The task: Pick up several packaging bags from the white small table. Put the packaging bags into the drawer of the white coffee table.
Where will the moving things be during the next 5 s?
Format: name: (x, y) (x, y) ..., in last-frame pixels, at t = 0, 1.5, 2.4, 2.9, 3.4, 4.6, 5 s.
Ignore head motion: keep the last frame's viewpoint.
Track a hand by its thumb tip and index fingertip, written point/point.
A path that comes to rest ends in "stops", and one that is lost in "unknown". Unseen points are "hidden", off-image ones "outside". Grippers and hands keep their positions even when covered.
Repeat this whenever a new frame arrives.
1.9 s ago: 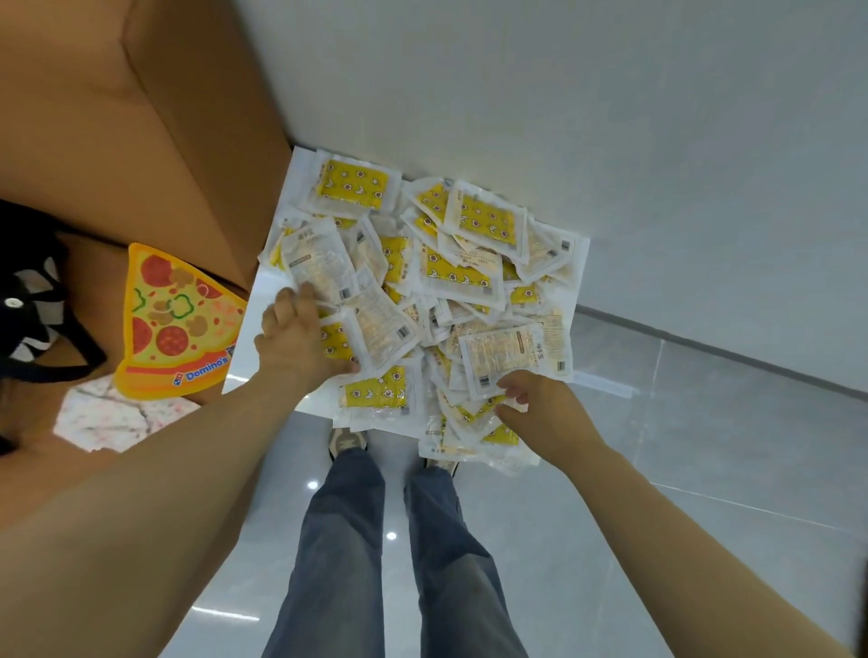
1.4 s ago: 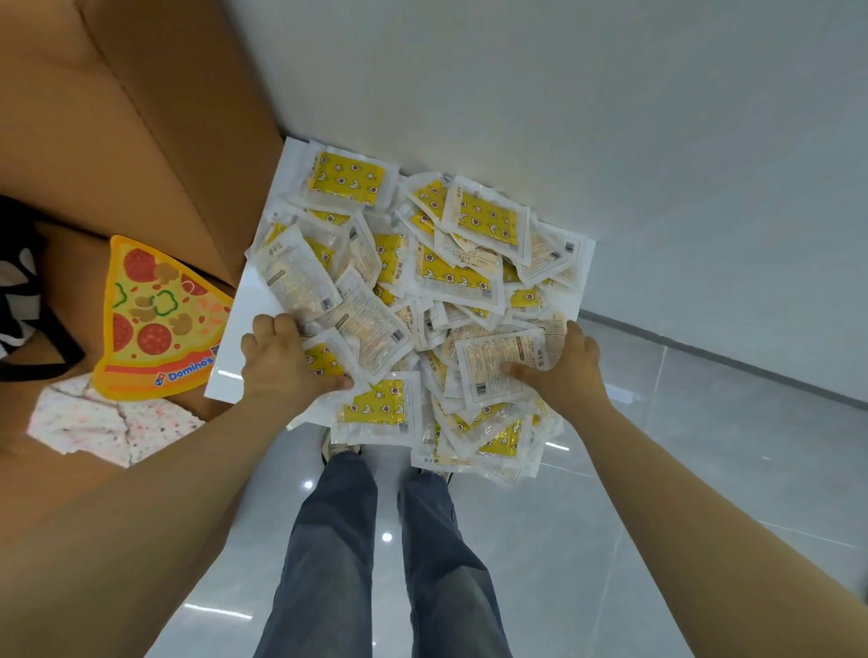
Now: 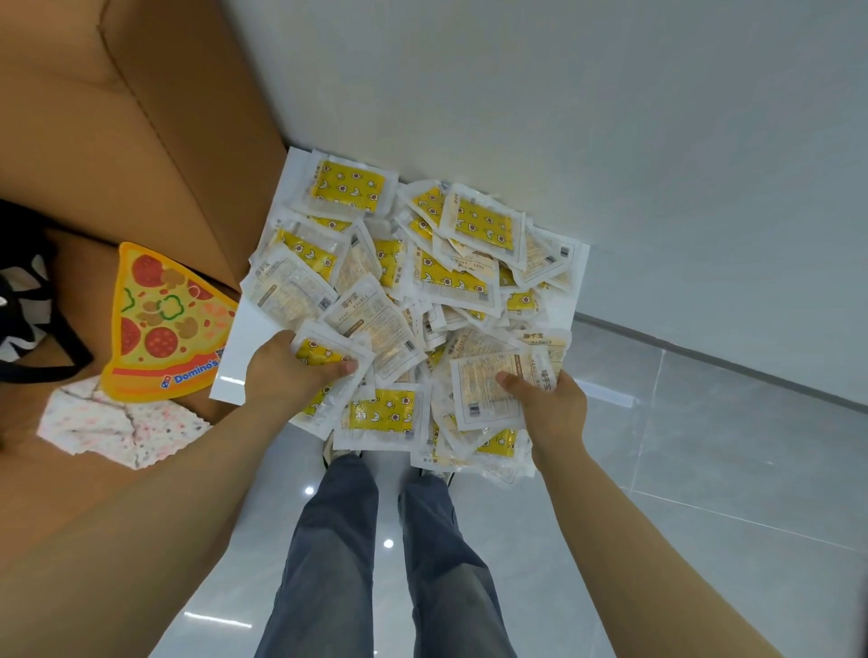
bunch of yellow-patterned packaging bags: (325, 373) (321, 383) (384, 443) hidden hidden hidden hidden
bunch of beige printed packaging bags: (505, 384) (546, 392) hidden hidden hidden hidden hidden
left hand: (356, 355)/(313, 346) (347, 355)/(311, 369) unknown
right hand: (499, 375)/(516, 363) (534, 398)/(555, 377) unknown

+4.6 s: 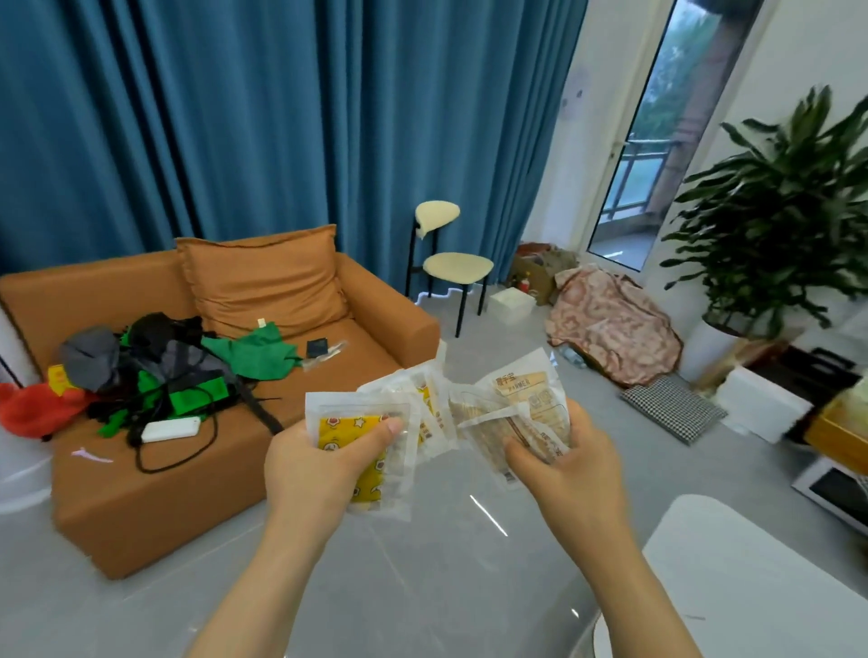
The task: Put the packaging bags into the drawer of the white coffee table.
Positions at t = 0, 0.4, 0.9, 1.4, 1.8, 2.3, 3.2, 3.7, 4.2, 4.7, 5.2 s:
bunch of yellow-patterned packaging bags: (372, 441) (491, 339) (541, 291) (615, 294) (683, 299) (730, 294) (867, 336) outside outside outside outside
bunch of beige printed packaging bags: (513, 415) (592, 322) (611, 291) (674, 298) (743, 302) (776, 297) outside outside outside outside outside
left hand: (398, 420)/(378, 422) (515, 322)/(499, 326) (558, 281)/(548, 282) (630, 285)/(621, 286) (698, 290)/(689, 290) (743, 286)/(736, 284) outside outside outside outside outside
right hand: (503, 439)/(514, 410) (583, 339)/(593, 315) (606, 305)/(608, 286) (665, 310)/(669, 297) (733, 306)/(741, 298) (765, 302)/(775, 293) outside outside outside outside outside

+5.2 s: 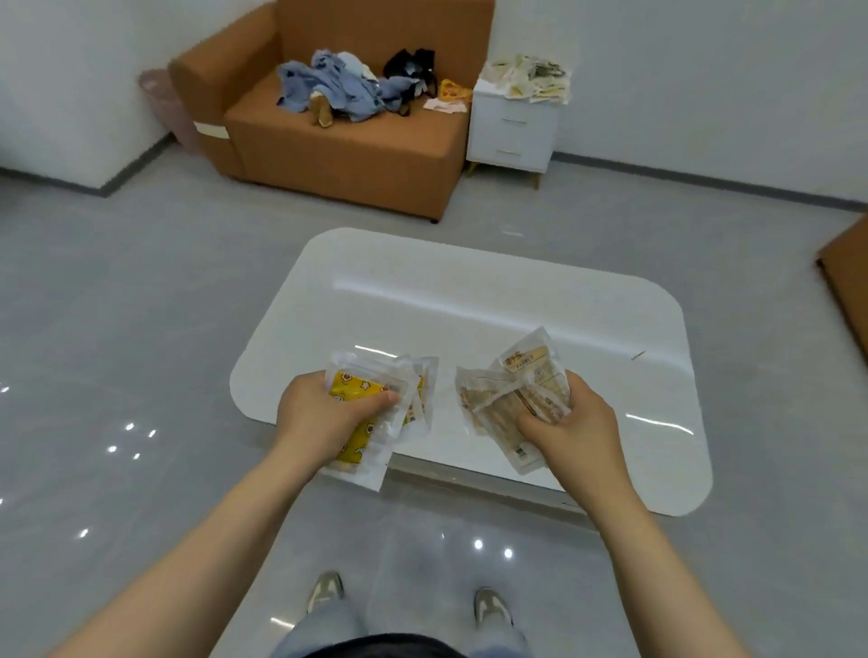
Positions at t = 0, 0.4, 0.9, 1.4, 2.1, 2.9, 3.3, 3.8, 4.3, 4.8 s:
bunch of yellow-patterned packaging bags: (373, 411) (352, 413) (397, 438) (411, 426) (421, 419) (414, 431) stops
bunch of beige printed packaging bags: (515, 399) (454, 417) (473, 436) (457, 443) (440, 496) (442, 551) (460, 555) (462, 552) (457, 560) (450, 555)
white coffee table drawer: (448, 473) (448, 473) (448, 473) (448, 473) (448, 473) (448, 473) (448, 473) (440, 474) (435, 496) (433, 502)
left hand: (393, 391)/(370, 405) (367, 395)/(348, 404) (412, 427)/(400, 431) (424, 418)/(415, 420) (432, 418)/(415, 408) (428, 494)/(430, 482) (439, 496)/(442, 472) (441, 505)/(441, 476) (436, 500)/(438, 481) (425, 499)/(410, 498)
right hand: (518, 413)/(521, 388) (480, 436)/(490, 418) (491, 444)/(499, 429) (479, 437)/(484, 428) (468, 473)/(475, 468) (471, 528)/(477, 522) (483, 533)/(488, 528) (482, 534)/(486, 523) (480, 537)/(485, 528) (473, 529)/(484, 518)

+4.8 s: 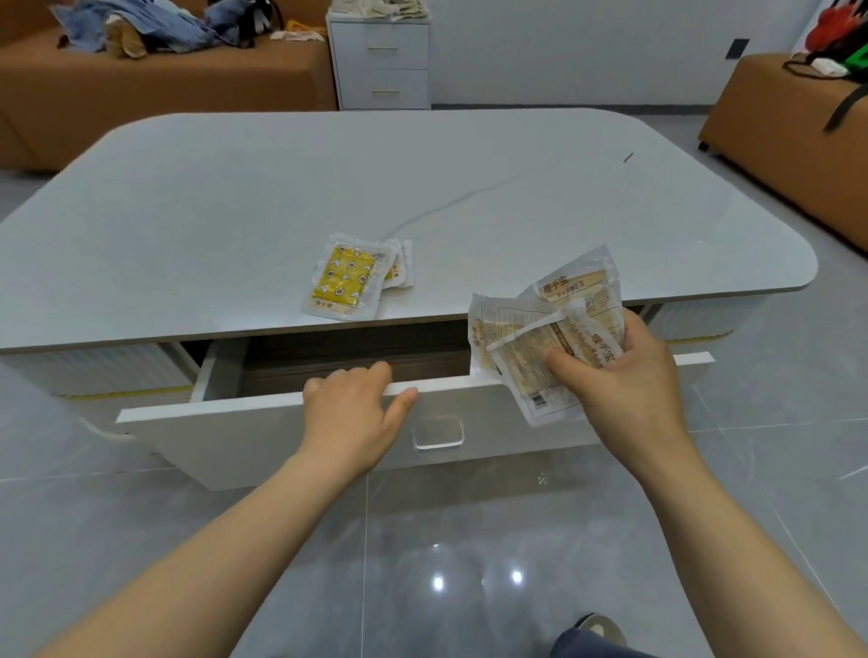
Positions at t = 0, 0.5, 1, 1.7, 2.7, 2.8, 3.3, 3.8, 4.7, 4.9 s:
bunch of yellow-patterned packaging bags: (353, 275) (353, 275) (353, 275) (353, 275) (368, 275) (370, 276) (384, 373) (410, 420) (418, 457) (418, 457)
bunch of beige printed packaging bags: (547, 336) (503, 376) (493, 418) (491, 442) stops
white coffee table drawer: (427, 404) (429, 445) (425, 460) (432, 455) stops
left hand: (413, 380)/(382, 395) (430, 453)/(388, 462) (435, 479)/(385, 485) (434, 469)/(394, 472) (389, 272)/(343, 246) (394, 277)/(351, 245) (399, 378)/(384, 338) (418, 434)/(403, 393) (350, 461)/(349, 417) (312, 489)/(314, 425)
right hand: (544, 349)/(560, 312) (510, 375)/(520, 348) (502, 427)/(507, 402) (519, 419)/(510, 388) (487, 385)/(474, 347) (486, 385)/(476, 345) (451, 371)/(478, 310) (452, 417)/(460, 423) (483, 448)/(477, 419) (551, 513)/(532, 458)

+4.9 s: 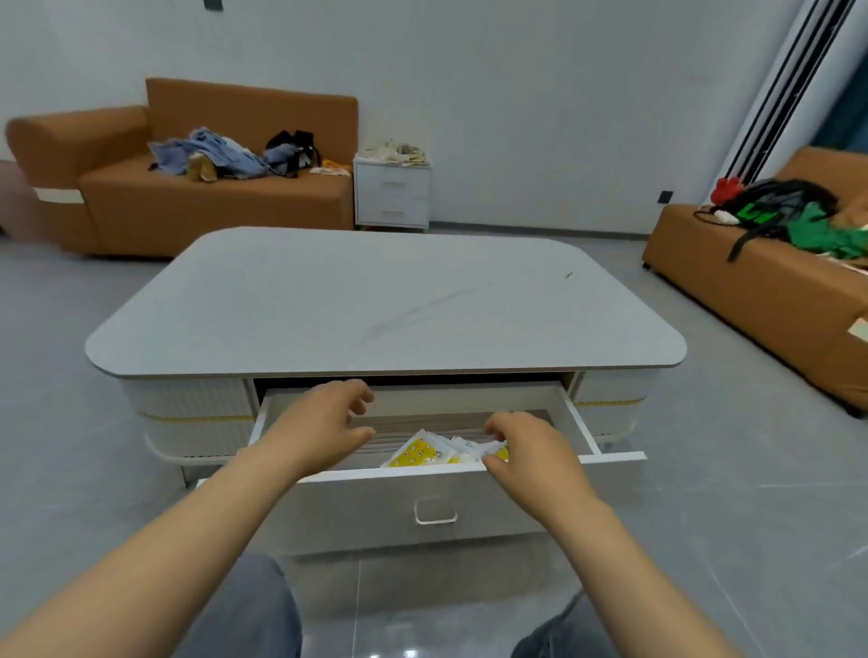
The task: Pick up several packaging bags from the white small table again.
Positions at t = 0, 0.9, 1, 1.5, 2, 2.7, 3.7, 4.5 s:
left hand: (375, 428)/(374, 401) (567, 138)/(570, 121) (610, 67)/(613, 52) outside outside outside outside outside
right hand: (491, 446)/(484, 425) (648, 140)/(649, 132) (709, 63)/(709, 54) outside unknown

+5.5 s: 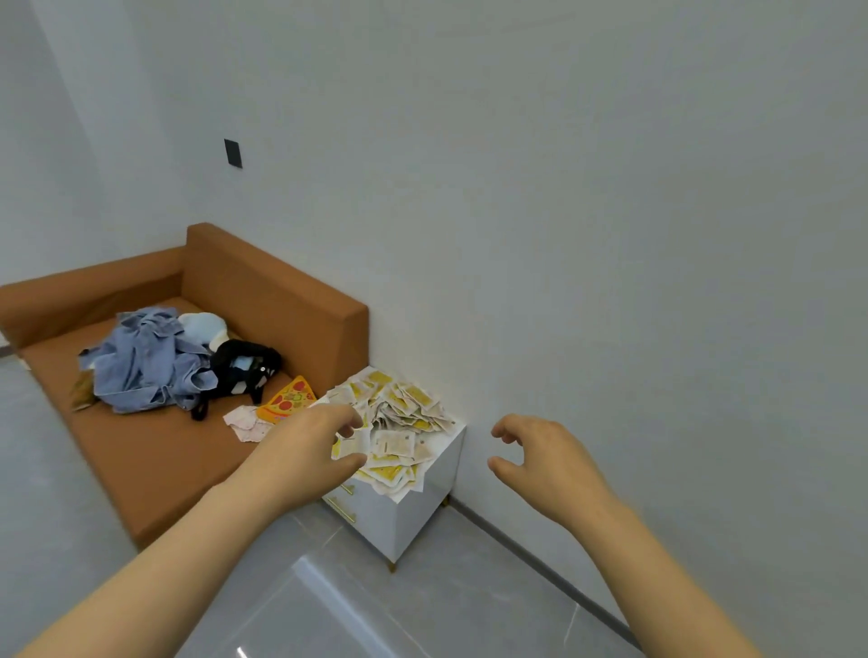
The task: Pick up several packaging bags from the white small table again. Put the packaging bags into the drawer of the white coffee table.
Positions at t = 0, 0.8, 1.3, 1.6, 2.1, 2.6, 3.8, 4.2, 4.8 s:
stack of white printed packaging bags: (353, 444) (353, 444) (353, 444) (353, 444) (353, 444) (354, 448) (346, 431) (343, 401) (347, 303)
bunch of white and yellow packaging bags: (396, 444) (396, 444) (396, 444) (396, 444) (394, 444) (393, 446) (408, 409) (402, 383) (405, 286)
left hand: (369, 449)/(368, 420) (325, 400)/(326, 394) (337, 414)/(331, 412) (345, 431)/(330, 430) (355, 438)/(327, 441) (356, 439)/(333, 453) (348, 425)/(342, 427) (344, 396)/(338, 400) (348, 300)/(346, 297)
right hand: (494, 453)/(490, 422) (410, 406)/(417, 401) (409, 415)/(419, 416) (406, 429)/(425, 432) (395, 439)/(428, 443) (394, 436)/(417, 447) (411, 408)/(418, 405) (406, 383)/(413, 377) (410, 290)/(416, 282)

